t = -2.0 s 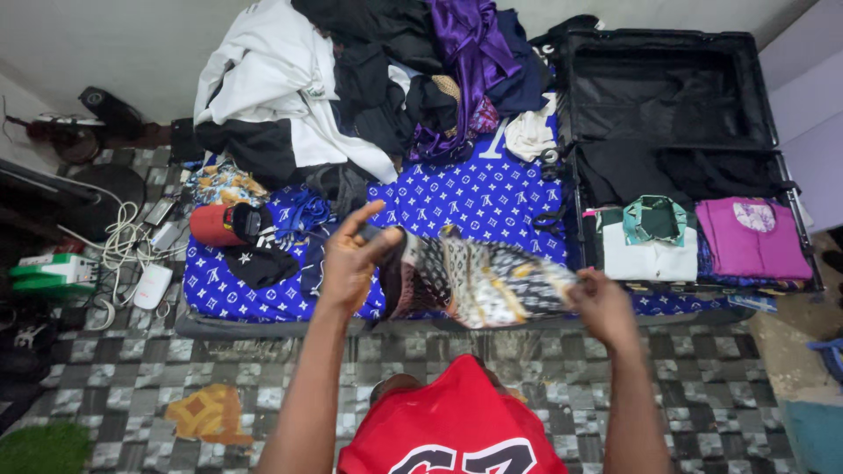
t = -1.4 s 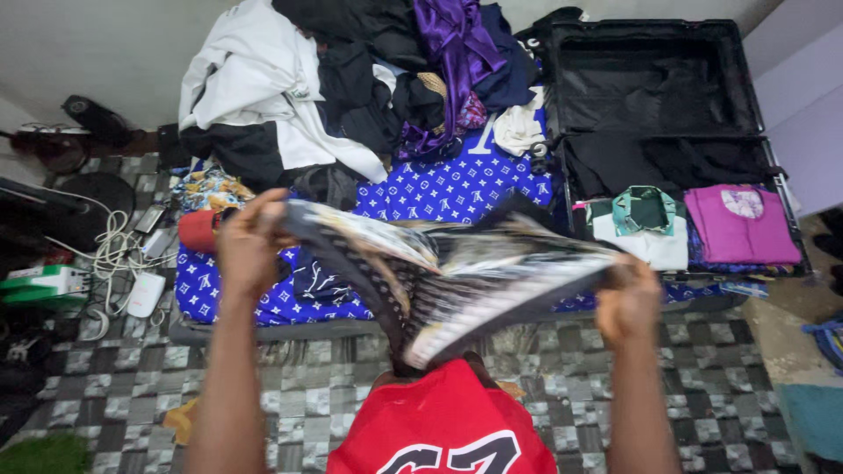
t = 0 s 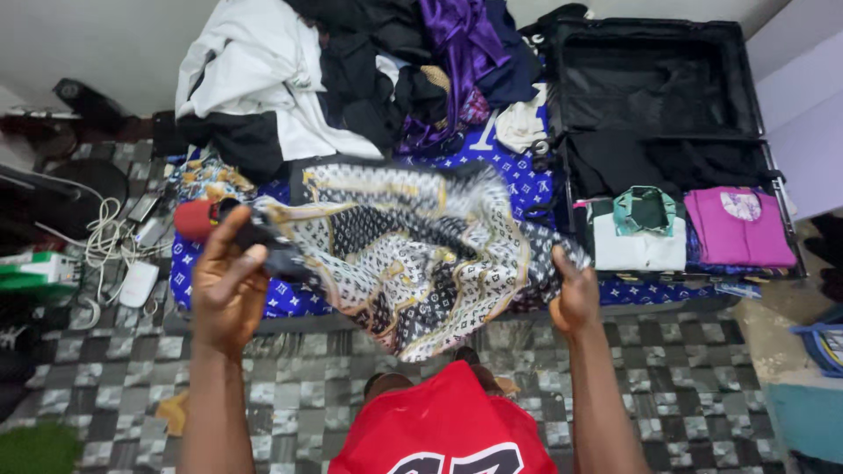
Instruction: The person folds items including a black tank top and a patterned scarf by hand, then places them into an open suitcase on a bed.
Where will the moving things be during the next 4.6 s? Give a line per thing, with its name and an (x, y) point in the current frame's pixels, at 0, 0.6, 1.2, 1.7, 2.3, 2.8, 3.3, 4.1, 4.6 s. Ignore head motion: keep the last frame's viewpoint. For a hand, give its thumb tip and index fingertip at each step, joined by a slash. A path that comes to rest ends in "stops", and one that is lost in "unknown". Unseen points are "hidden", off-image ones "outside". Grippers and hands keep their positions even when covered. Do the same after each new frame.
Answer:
black, white and gold patterned scarf: (408, 253) (429, 269) (423, 278) (499, 257) (510, 250) (373, 272) (406, 289) (472, 256) (506, 239)
left hand: (257, 253)/(245, 208) (238, 222)/(231, 198) (230, 198)/(199, 188) (504, 323)/(511, 297) (449, 358)/(469, 337) (270, 190)/(307, 179) (268, 264)/(275, 256) (319, 280)/(308, 274) (320, 301)/(316, 288)
right hand: (558, 251)/(551, 244) (586, 240)/(577, 229) (590, 272)/(584, 247) (595, 226)/(620, 154) (641, 170)/(630, 106) (469, 264)/(439, 265) (559, 243)/(509, 241) (627, 245)/(645, 215) (688, 231)/(717, 214)

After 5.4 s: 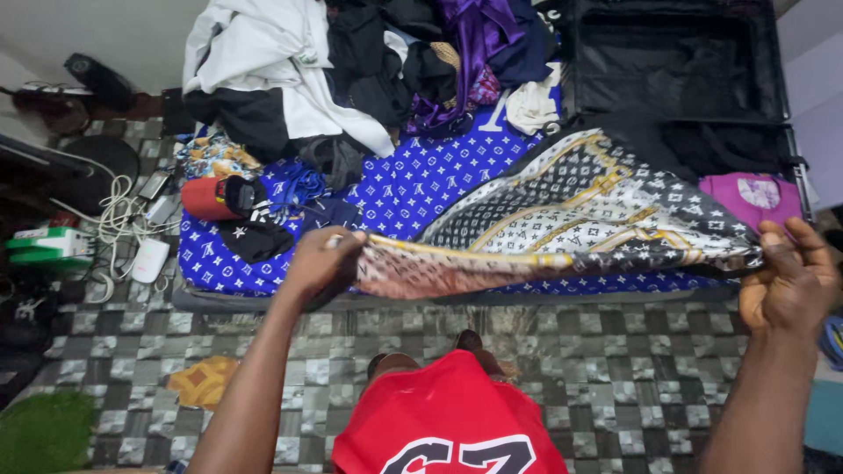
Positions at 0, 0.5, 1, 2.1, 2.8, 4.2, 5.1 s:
black, white and gold patterned scarf: (566, 224) (550, 235) (503, 236) (489, 193) (485, 181) (540, 215) (519, 206)
left hand: (359, 239)/(356, 247) (294, 214)/(288, 195) (288, 215)/(270, 181) (250, 196)/(252, 191) (220, 204)/(230, 196) (221, 217)/(210, 213) (181, 210)/(190, 202)
right hand: (765, 244)/(790, 233) (790, 268)/(813, 259) (776, 259)/(799, 244) (742, 256)/(737, 243) (749, 252)/(743, 236) outside/(835, 247) outside

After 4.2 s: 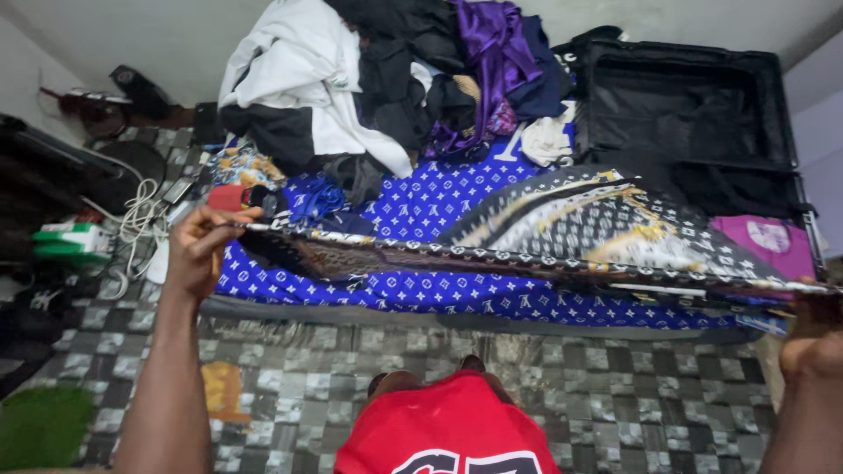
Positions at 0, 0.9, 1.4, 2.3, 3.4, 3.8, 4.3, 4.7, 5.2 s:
black, white and gold patterned scarf: (540, 240) (520, 230) (510, 307) (435, 284) (444, 301) (417, 303) (456, 239) (475, 230) (485, 268)
left hand: (235, 230)/(225, 225) (199, 221)/(207, 214) (171, 228)/(186, 221) (458, 301)/(461, 293) (435, 277)/(445, 270) (355, 258)/(375, 252) (346, 242)/(346, 230) (345, 255)/(347, 239) (335, 208)/(338, 196)
right hand: (842, 292)/(830, 282) outside outside (463, 308)/(461, 287) (463, 308)/(457, 286) (499, 318)/(499, 306) (578, 266)/(581, 238) (598, 282)/(602, 270) (677, 256)/(683, 244)

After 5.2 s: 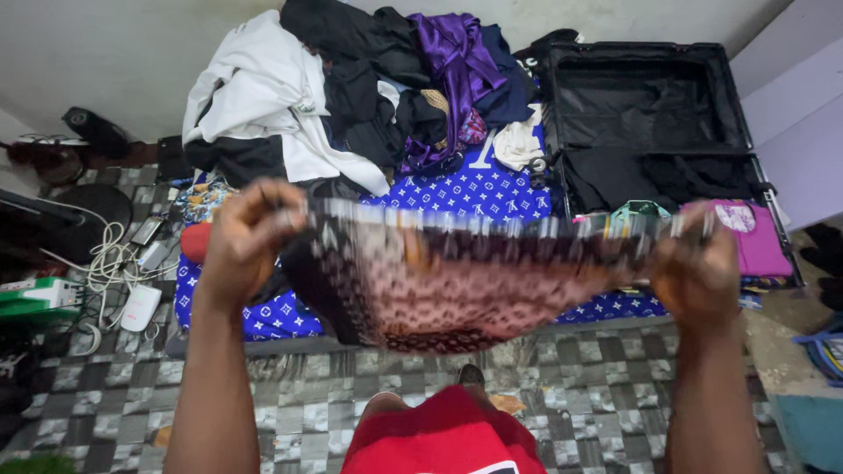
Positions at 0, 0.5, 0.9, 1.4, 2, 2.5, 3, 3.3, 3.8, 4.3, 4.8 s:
black, white and gold patterned scarf: (461, 274) (450, 293) (461, 272) (455, 280) (458, 373) (450, 254) (487, 217) (453, 327) (457, 294) (485, 197) (439, 311)
left hand: (303, 223)/(305, 210) (333, 266)/(342, 258) (336, 246)/(344, 230) (342, 229)/(354, 218) (360, 323)/(378, 316) (330, 238)/(338, 222) (316, 196)/(323, 172) (351, 322)/(367, 311) (338, 241)/(345, 232) (337, 163)/(349, 154) (340, 245)/(351, 242)
right hand: (646, 249)/(651, 237) (598, 291)/(591, 283) (619, 256)/(615, 247) (598, 256)/(574, 238) (545, 380)/(531, 372) (601, 254)/(598, 239) (679, 238)/(687, 219) (539, 370)/(531, 360) (605, 278)/(598, 264) (683, 233)/(664, 226) (542, 314)/(559, 274)

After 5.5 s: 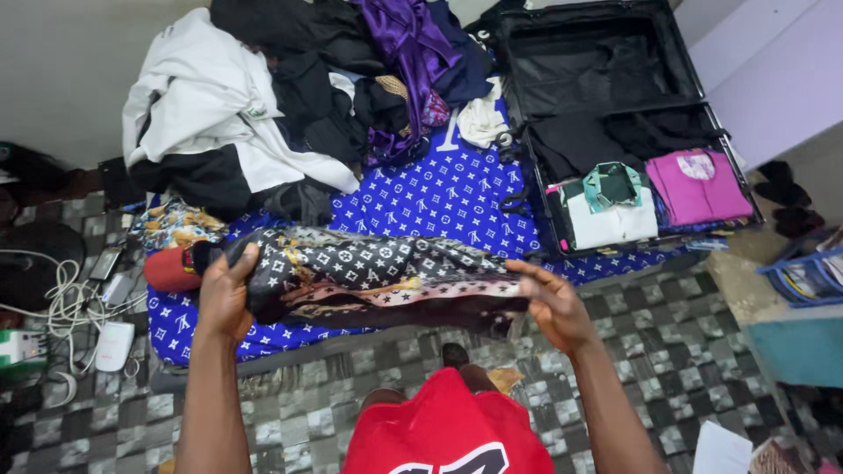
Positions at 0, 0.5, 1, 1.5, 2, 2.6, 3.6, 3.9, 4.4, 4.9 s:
black, white and gold patterned scarf: (382, 279) (396, 279) (396, 272) (412, 280) (404, 303) (386, 319) (437, 305) (460, 259) (462, 272) (469, 255)
left hand: (251, 248)/(262, 240) (265, 247)/(278, 240) (268, 269)/(261, 260) (291, 308)/(288, 284) (280, 275)/(285, 260) (266, 292)/(276, 273) (324, 232)/(331, 229) (393, 251)/(395, 248) (442, 261)/(451, 255) (462, 268)/(478, 263)
right hand: (521, 287)/(511, 260) (514, 260)/(506, 239) (513, 266)/(514, 249) (531, 263)/(532, 249) (523, 302)/(529, 292) (494, 329)/(498, 304) (558, 260)/(574, 252) (534, 263)/(540, 255) (491, 268)/(489, 253) (470, 277)/(471, 249)

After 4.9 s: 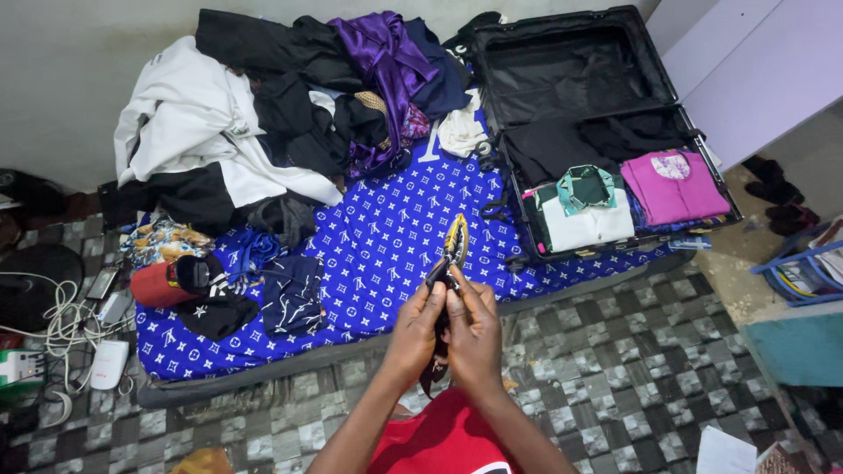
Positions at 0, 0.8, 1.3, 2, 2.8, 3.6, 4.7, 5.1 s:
black, white and gold patterned scarf: (448, 274) (464, 298) (538, 279) (569, 315) (674, 205) (705, 165) (682, 137) (679, 105)
left hand: (441, 287)/(458, 281) (427, 257)/(454, 261) (475, 264)/(483, 256) (538, 292)/(517, 259) (637, 200)/(640, 178) (676, 153)/(664, 141) (658, 145)/(645, 128) (653, 124)/(656, 111)
right hand: (449, 296)/(449, 268) (508, 296)/(529, 246) (584, 246)/(569, 228) (628, 325)/(634, 277) (715, 238)/(727, 211) (747, 170)/(738, 157) (713, 138)/(706, 127) (715, 114)/(713, 107)

